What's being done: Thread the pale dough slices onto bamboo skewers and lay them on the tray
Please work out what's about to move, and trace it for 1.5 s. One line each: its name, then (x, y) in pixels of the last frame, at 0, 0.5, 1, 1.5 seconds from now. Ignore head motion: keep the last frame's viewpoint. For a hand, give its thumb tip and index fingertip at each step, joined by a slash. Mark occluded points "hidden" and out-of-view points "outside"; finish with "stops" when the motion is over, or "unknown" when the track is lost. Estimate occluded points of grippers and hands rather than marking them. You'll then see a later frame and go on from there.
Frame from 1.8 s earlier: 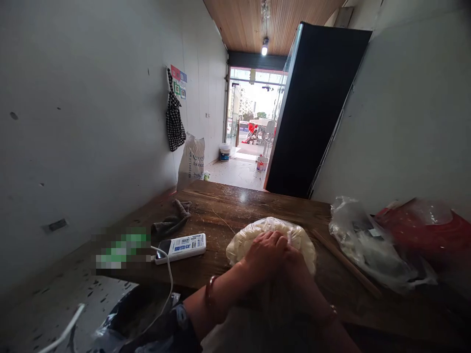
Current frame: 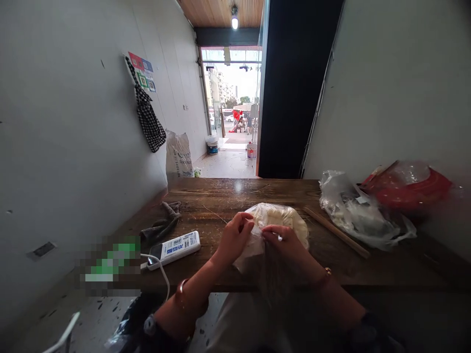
left hand: (253, 224)/(253, 222) (266, 239)/(266, 244) (261, 237)/(260, 244) (265, 235)/(266, 242)

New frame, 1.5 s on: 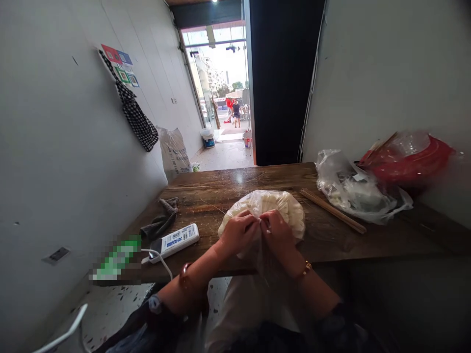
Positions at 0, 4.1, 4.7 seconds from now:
knotted clear bag of pale food strips: (263, 210) (190, 175) (190, 175)
white plastic bag of dough slices: hidden (293, 175) (302, 177)
right hand: (262, 220)/(259, 222) (303, 232)/(297, 224) (305, 228)/(299, 223)

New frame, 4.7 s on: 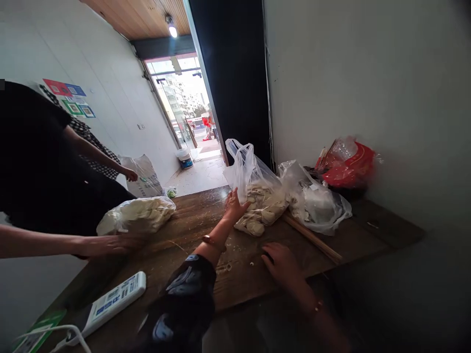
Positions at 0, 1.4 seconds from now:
white plastic bag of dough slices: (259, 199) (233, 214)
left hand: (247, 202)/(236, 189) (240, 272)/(246, 275)
right hand: (264, 256)/(259, 250) (254, 243)/(254, 228)

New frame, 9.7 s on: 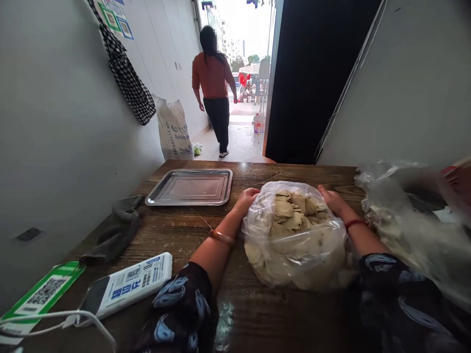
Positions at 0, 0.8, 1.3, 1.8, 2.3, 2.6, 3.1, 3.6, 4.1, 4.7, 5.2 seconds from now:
white plastic bag of dough slices: (296, 233) (301, 230) (302, 235) (298, 234) (293, 220) (292, 220) (293, 226) (292, 226) (292, 223) (290, 224) (289, 226)
left hand: (266, 193)/(265, 193) (250, 209)/(256, 205) (257, 232)/(250, 213) (255, 237)/(251, 205) (268, 251)/(280, 234) (264, 261)/(266, 255) (268, 305)/(278, 286) (263, 285)/(266, 276) (262, 259)/(263, 259) (256, 238)/(256, 243) (257, 238)/(261, 237)
right hand: (316, 186)/(312, 197) (345, 196)/(341, 190) (304, 310)/(292, 281) (315, 310)/(304, 300) (320, 268)/(312, 258) (324, 266)/(318, 266) (322, 276)/(319, 266) (315, 299)/(304, 277) (331, 268)/(318, 254) (284, 233)/(292, 225) (290, 238)/(287, 225)

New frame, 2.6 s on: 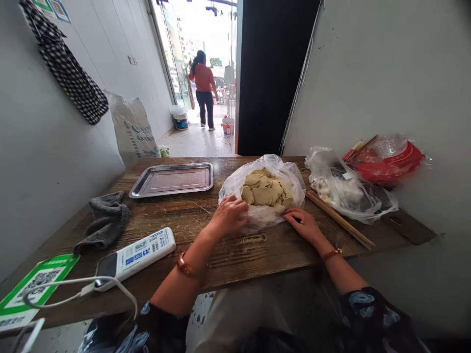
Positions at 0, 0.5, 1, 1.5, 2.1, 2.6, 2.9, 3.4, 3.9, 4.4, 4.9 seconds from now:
large bundle of bamboo skewers: (339, 219) (339, 219) (339, 219) (339, 219) (339, 219) (339, 219) (339, 219) (339, 219) (339, 219) (329, 209) (338, 206)
pale dough slice: hidden hidden hidden hidden (262, 196) (260, 195) (257, 204) hidden hidden hidden hidden
left hand: (247, 218)/(248, 214) (253, 237)/(258, 229) (248, 233)/(250, 229) (245, 218)/(246, 220) (240, 202)/(240, 208) (241, 201)/(243, 202) (240, 202)/(243, 199) (254, 220)/(259, 206) (249, 202)/(248, 190) (241, 198)/(240, 189) (239, 197)/(238, 190)
right hand: (286, 215)/(283, 219) (285, 221)/(284, 216) (282, 234)/(275, 225) (288, 209)/(281, 205) (259, 200)/(264, 195) (263, 198)/(261, 191) (271, 214)/(265, 208) (295, 237)/(288, 229) (336, 227)/(331, 221) (333, 220)/(337, 213) (340, 216)/(342, 213)

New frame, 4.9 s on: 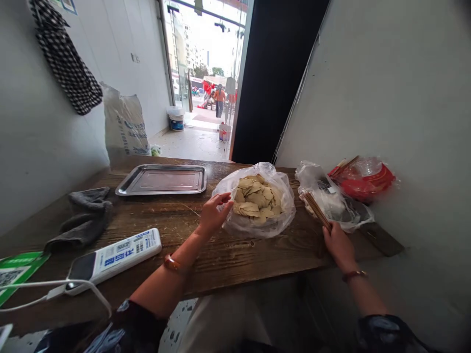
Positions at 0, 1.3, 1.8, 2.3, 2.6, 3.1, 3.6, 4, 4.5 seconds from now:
large bundle of bamboo skewers: (322, 218) (271, 243) (270, 247) (275, 251) (268, 252) (271, 247) (263, 249) (288, 242) (313, 221)
left hand: (232, 202)/(231, 196) (266, 235)/(269, 240) (263, 245)/(260, 252) (268, 246)/(266, 253) (264, 244)/(262, 247) (271, 249)/(268, 247) (253, 250)/(256, 257) (211, 237)/(216, 244) (215, 235)/(215, 238)
right hand: (324, 228)/(326, 225) (281, 259)/(279, 269) (277, 263)/(278, 275) (281, 266)/(281, 276) (273, 269)/(275, 276) (275, 261)/(272, 270) (269, 266)/(269, 274) (291, 257)/(293, 262) (316, 230)/(315, 224)

